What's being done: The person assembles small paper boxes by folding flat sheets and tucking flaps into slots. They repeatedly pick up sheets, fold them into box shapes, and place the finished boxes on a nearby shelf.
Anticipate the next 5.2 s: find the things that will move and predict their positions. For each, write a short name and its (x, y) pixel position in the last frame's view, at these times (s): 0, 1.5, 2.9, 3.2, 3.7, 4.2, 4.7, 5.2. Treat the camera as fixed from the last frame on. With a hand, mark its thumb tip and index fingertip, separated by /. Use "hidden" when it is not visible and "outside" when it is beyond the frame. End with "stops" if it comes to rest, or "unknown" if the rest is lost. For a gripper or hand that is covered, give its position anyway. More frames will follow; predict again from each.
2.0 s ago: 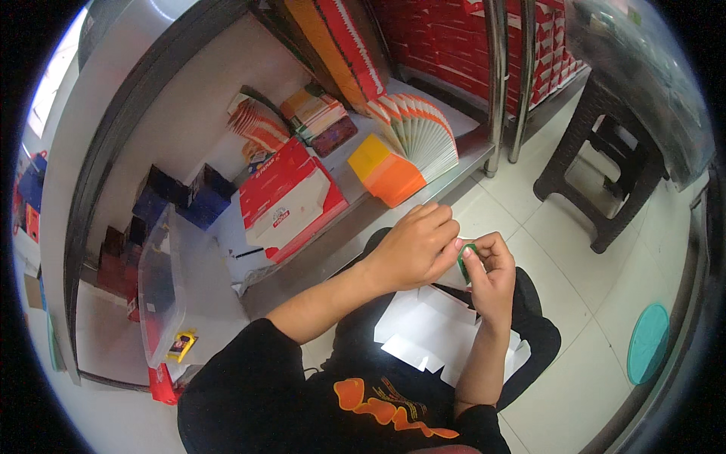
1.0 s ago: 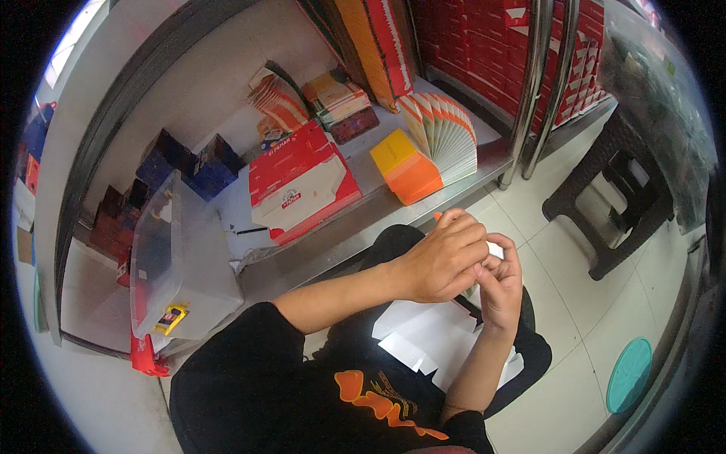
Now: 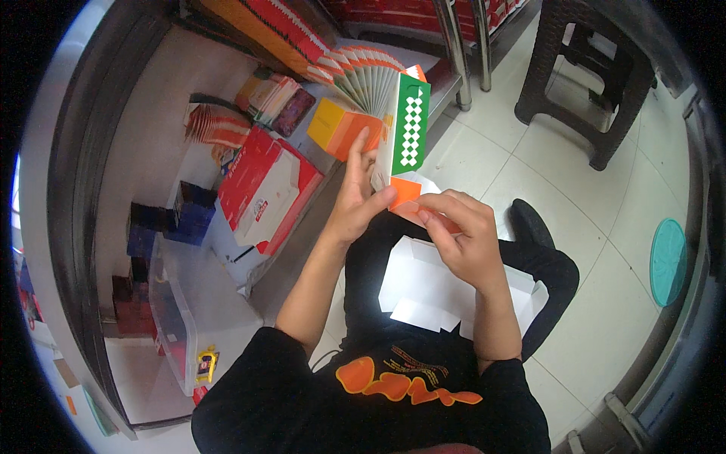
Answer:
orange, yellow, green and white paper box: (403, 138) (418, 159) (416, 206) (420, 224) (408, 183) (399, 145) (343, 164) (298, 159)
left hand: (399, 189)/(363, 126) (425, 215)/(385, 140) (437, 181)/(439, 180) (428, 187)/(427, 172) (444, 186)/(443, 170) (344, 152)/(361, 134) (335, 201)/(324, 164) (301, 169)/(286, 136)
right hand: (427, 220)/(422, 205) (436, 208)/(451, 180) (438, 197)/(443, 169) (451, 190)/(445, 174) (448, 191)/(445, 166) (465, 169)/(423, 151) (357, 193)/(380, 165) (313, 145)/(319, 123)

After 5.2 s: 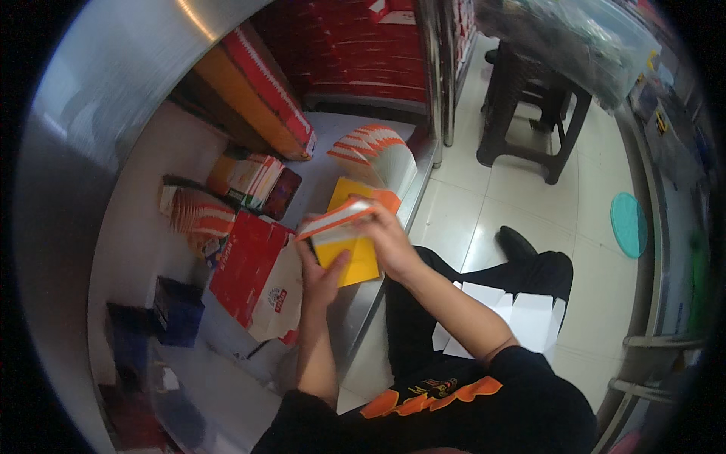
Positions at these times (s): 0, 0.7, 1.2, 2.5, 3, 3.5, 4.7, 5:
orange, yellow, green and white paper box: (343, 242) (348, 186) (365, 175) (361, 189) stops
orange, yellow, green and white paper box: (505, 318) (505, 318) (505, 318) (518, 306) (506, 298) (504, 295) (549, 272) (551, 270)
left hand: (344, 250)/(315, 220) (334, 183)/(328, 174) (354, 186)/(346, 170) (456, 276)/(472, 278) (468, 280)/(482, 287) (474, 276)/(486, 285) (545, 289)/(533, 263) (527, 281)/(518, 276)
right hand: (354, 225)/(349, 203) (353, 191)/(371, 176) (375, 157)/(407, 134) (479, 334)/(478, 326) (483, 328)/(477, 322) (480, 328)/(476, 316) (550, 285)/(554, 278) (541, 292)/(546, 287)

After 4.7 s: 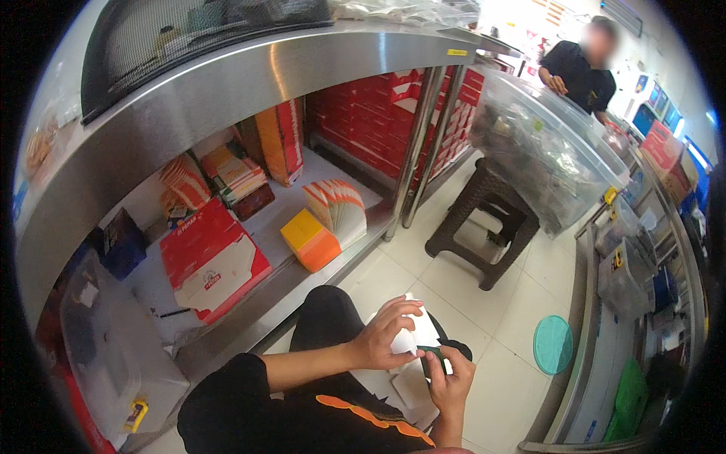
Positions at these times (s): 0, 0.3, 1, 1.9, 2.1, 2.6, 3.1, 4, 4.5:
orange, yellow, green and white paper box: (417, 335) (421, 335) (465, 282) (471, 284) (490, 229) (432, 253) (433, 251) (412, 198) (426, 311)
left hand: (420, 357)/(413, 329) (407, 345)/(398, 337) (461, 314)/(457, 294) (455, 294)/(453, 287) (452, 281)/(450, 278) (442, 280)/(445, 282) (417, 246)/(419, 240) (427, 185)/(431, 187) (388, 321)/(395, 320)
right hand: (428, 357)/(434, 353) (417, 359)/(422, 356) (456, 310)/(465, 304) (471, 299)/(475, 293) (475, 298)/(482, 290) (452, 310)/(453, 303) (430, 249)/(434, 241) (450, 193)/(445, 196) (394, 320)/(406, 303)

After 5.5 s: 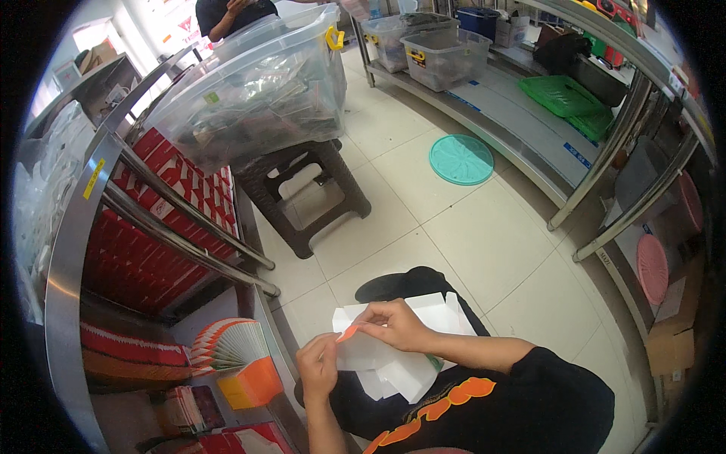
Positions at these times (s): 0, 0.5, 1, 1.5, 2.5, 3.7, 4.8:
orange, yellow, green and white paper box: (369, 350) (350, 335) (359, 336) (357, 328) (346, 315) (384, 311) (349, 283)
left hand: (335, 342)/(337, 337) (322, 324)/(309, 320) (344, 322)/(342, 320) (347, 314)/(344, 312) (311, 332)/(314, 321) (368, 309)/(366, 313) (390, 309)/(317, 293)
right hand: (360, 327)/(360, 326) (356, 330)/(349, 326) (360, 315)/(354, 307) (361, 305)/(355, 297) (365, 310)/(359, 282) (384, 303)/(383, 301) (374, 284)/(363, 263)

